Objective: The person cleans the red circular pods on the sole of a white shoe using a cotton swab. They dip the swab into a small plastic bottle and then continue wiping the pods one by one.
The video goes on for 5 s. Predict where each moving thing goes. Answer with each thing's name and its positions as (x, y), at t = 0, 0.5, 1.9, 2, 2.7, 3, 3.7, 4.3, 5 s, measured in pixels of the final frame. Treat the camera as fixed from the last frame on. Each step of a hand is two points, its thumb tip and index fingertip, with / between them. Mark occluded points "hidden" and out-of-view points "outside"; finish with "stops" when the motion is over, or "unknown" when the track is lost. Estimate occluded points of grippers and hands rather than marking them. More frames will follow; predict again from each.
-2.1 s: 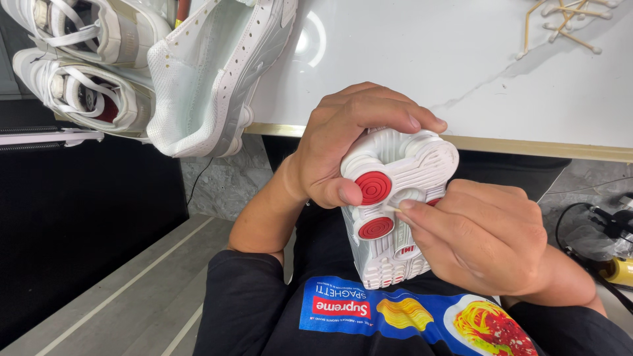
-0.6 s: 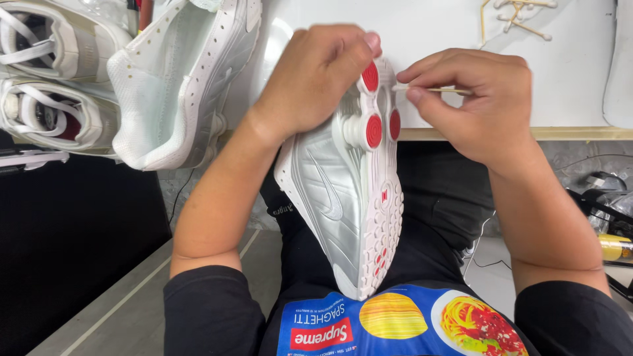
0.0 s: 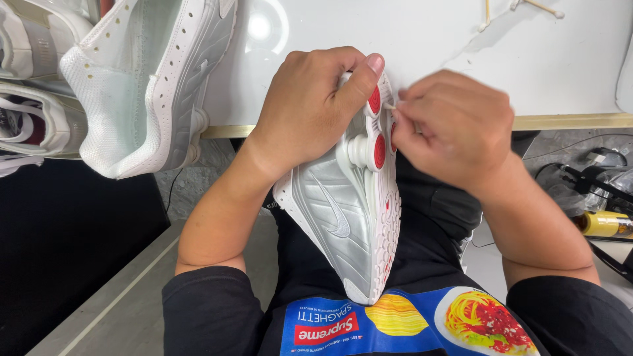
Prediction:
white and silver sneaker with red sole pods: (346, 193) (347, 193) (353, 197) (354, 195) (357, 222) (352, 220) (336, 204) (362, 205) (365, 204)
wooden cotton swab: (405, 117) (417, 137) (424, 139) (424, 135) (416, 150) (418, 153) (419, 134) (442, 142) (431, 141)
left hand: (380, 62)/(369, 91) (385, 68)/(371, 87) (397, 81)/(373, 89) (399, 82)/(371, 89) (384, 78)/(377, 91) (379, 84)/(372, 101) (373, 83)/(359, 92) (359, 106)/(376, 80) (325, 102)/(372, 84)
right hand: (401, 111)/(410, 116) (399, 121)/(408, 129) (399, 114)/(409, 131) (401, 120)/(411, 132) (392, 126)/(394, 134) (390, 139)/(395, 141) (396, 134)/(401, 137) (411, 140)/(421, 138) (399, 142)/(416, 145)

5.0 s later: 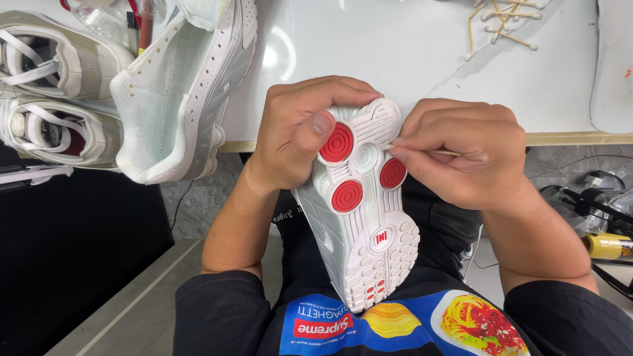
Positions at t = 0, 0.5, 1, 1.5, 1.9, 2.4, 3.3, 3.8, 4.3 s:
white and silver sneaker with red sole pods: (363, 204) (360, 207) (356, 207) (355, 208) (368, 196) (362, 201) (348, 209) (354, 211) (358, 211)
wooden cotton swab: (421, 150) (426, 166) (413, 172) (415, 184) (390, 193) (371, 193) (376, 205) (379, 204) (376, 195)
left hand: (328, 112)/(369, 101) (327, 125)/(369, 103) (324, 126)/(368, 101) (333, 135)/(366, 104) (305, 110)/(383, 102) (299, 129)/(381, 110) (322, 144)/(386, 115) (328, 144)/(386, 117) (328, 142)/(386, 115)
right hand: (394, 151)/(408, 154) (396, 164)/(408, 165) (406, 166)/(410, 162) (395, 180)/(403, 181) (392, 188)/(393, 180) (383, 194)/(373, 188) (382, 202)/(380, 195) (384, 201)/(380, 194) (384, 198)/(381, 192)

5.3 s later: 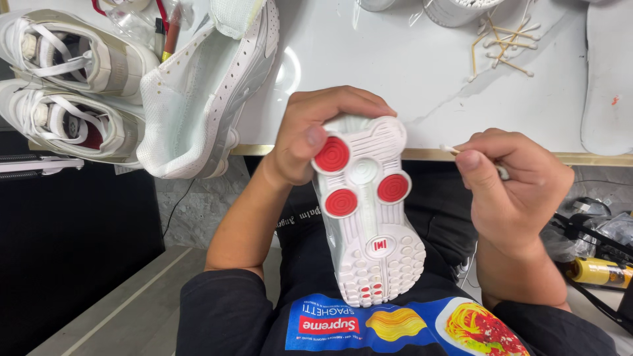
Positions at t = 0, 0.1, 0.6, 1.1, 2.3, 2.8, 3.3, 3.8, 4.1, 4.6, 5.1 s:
white and silver sneaker with red sole pods: (368, 210) (362, 207) (364, 205) (371, 206) (388, 194) (391, 196) (388, 193) (381, 189) (381, 193) (374, 199) (377, 200)
wooden cotton swab: (475, 161) (460, 169) (435, 189) (421, 205) (434, 209) (454, 214) (434, 196) (446, 204) (454, 193) (438, 182) (437, 187)
left hand: (322, 130)/(382, 114) (308, 144)/(376, 115) (330, 163)/(382, 121) (350, 189)/(387, 141) (377, 191)/(395, 135) (388, 208)/(389, 140) (393, 200)/(386, 137) (388, 204)/(388, 133) (383, 193)/(385, 128) (375, 167)/(373, 122) (376, 173)/(376, 123)
right hand: (450, 153)/(454, 158) (448, 157)/(452, 164) (416, 183)/(421, 179) (412, 199)/(427, 197) (418, 200)/(430, 198) (426, 199)/(437, 196) (421, 192)/(435, 188) (425, 198)/(430, 191) (425, 185)/(431, 178) (429, 183)/(427, 172) (421, 188)/(424, 183)

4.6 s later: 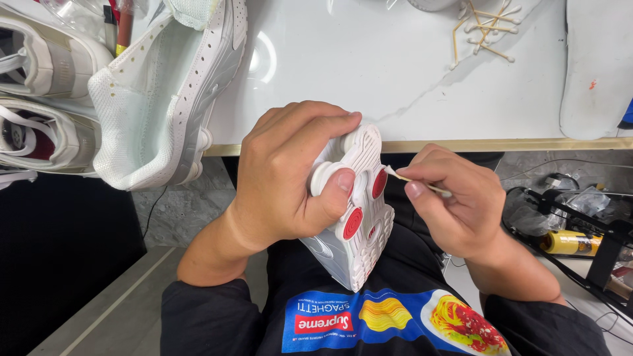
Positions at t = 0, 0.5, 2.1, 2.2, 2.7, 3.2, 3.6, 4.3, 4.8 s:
white and silver sneaker with red sole pods: (354, 210) (357, 210) (347, 179) (350, 194) (339, 203) (331, 211) stops
left hand: (353, 176)/(348, 127) (355, 183)/(352, 129) (299, 110)/(337, 69) (308, 129)/(348, 88) (302, 141)/(342, 99) (299, 148)/(339, 100) (300, 145)/(338, 99) (302, 144)/(338, 99) (307, 142)/(342, 98)
right hand: (409, 183)/(407, 172) (402, 189)/(404, 184) outside outside outside outside outside outside outside

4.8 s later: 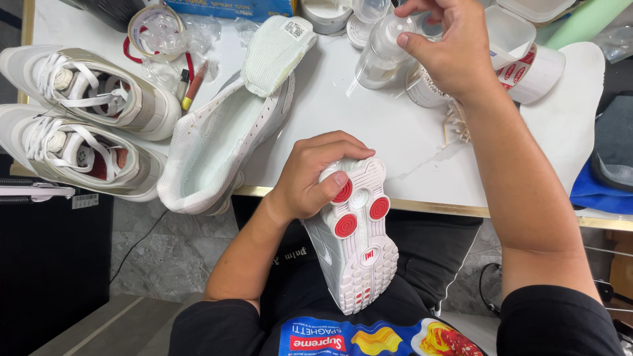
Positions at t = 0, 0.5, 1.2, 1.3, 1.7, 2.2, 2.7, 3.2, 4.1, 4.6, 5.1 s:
white and silver sneaker with red sole pods: (354, 232) (355, 232) (354, 236) (354, 236) (354, 236) (355, 237) (356, 239) (356, 240) (364, 244) stops
wooden cotton swab: hidden hidden (439, 7) (431, 16) (424, 26) (420, 23) (419, 29) (419, 28) (436, 206) (463, 224) (427, 240)
left hand: (345, 178)/(366, 154) (348, 179)/(368, 154) (342, 183)/(363, 156) (341, 183)/(363, 156) (341, 184)/(363, 157) (342, 183)/(363, 157) (344, 185)/(364, 159) (346, 186)/(366, 160) (359, 198)/(370, 167) (363, 213)/(373, 174) (360, 222)/(373, 181)
right hand: (397, 36)/outside (391, 37)/outside (444, 20)/(449, 9) (440, 20)/(443, 10) (426, 26)/(430, 21) (423, 17)/(428, 31) (414, 28)/(422, 27) (422, 24)/(427, 24) (438, 205)/(439, 208) (459, 224)/(465, 221) (420, 234)/(434, 231)

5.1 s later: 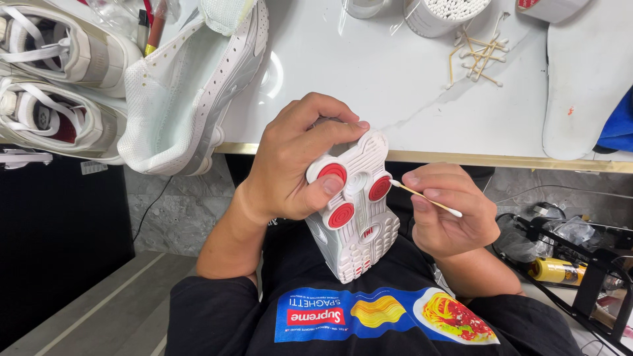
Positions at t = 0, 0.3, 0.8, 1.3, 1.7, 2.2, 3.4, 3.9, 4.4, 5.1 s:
white and silver sneaker with red sole pods: (353, 208) (353, 209) (358, 210) (362, 214) (363, 221) (362, 221) (356, 215) (359, 214) (362, 216) (365, 219)
wooden cotton swab: (426, 198) (422, 201) (418, 221) (420, 214) (462, 192) (425, 206) (424, 205) (424, 210) (426, 207) (424, 224)
left hand: (342, 181)/(360, 130) (344, 192)/(360, 134) (355, 213)/(363, 147) (359, 203)/(367, 142) (357, 204)/(371, 145) (354, 199)/(365, 143) (348, 200)/(359, 144) (351, 203)/(361, 144) (357, 209)/(362, 147) (366, 230)/(360, 161)
right hand: (418, 191)/(434, 187) (408, 187)/(419, 184) (397, 198)/(403, 194) (401, 191)/(407, 190) (436, 180)/(436, 180) (402, 196)/(410, 192) (402, 191)/(410, 188) (400, 193)/(410, 191) (403, 188)/(410, 189) (400, 203)/(407, 202)

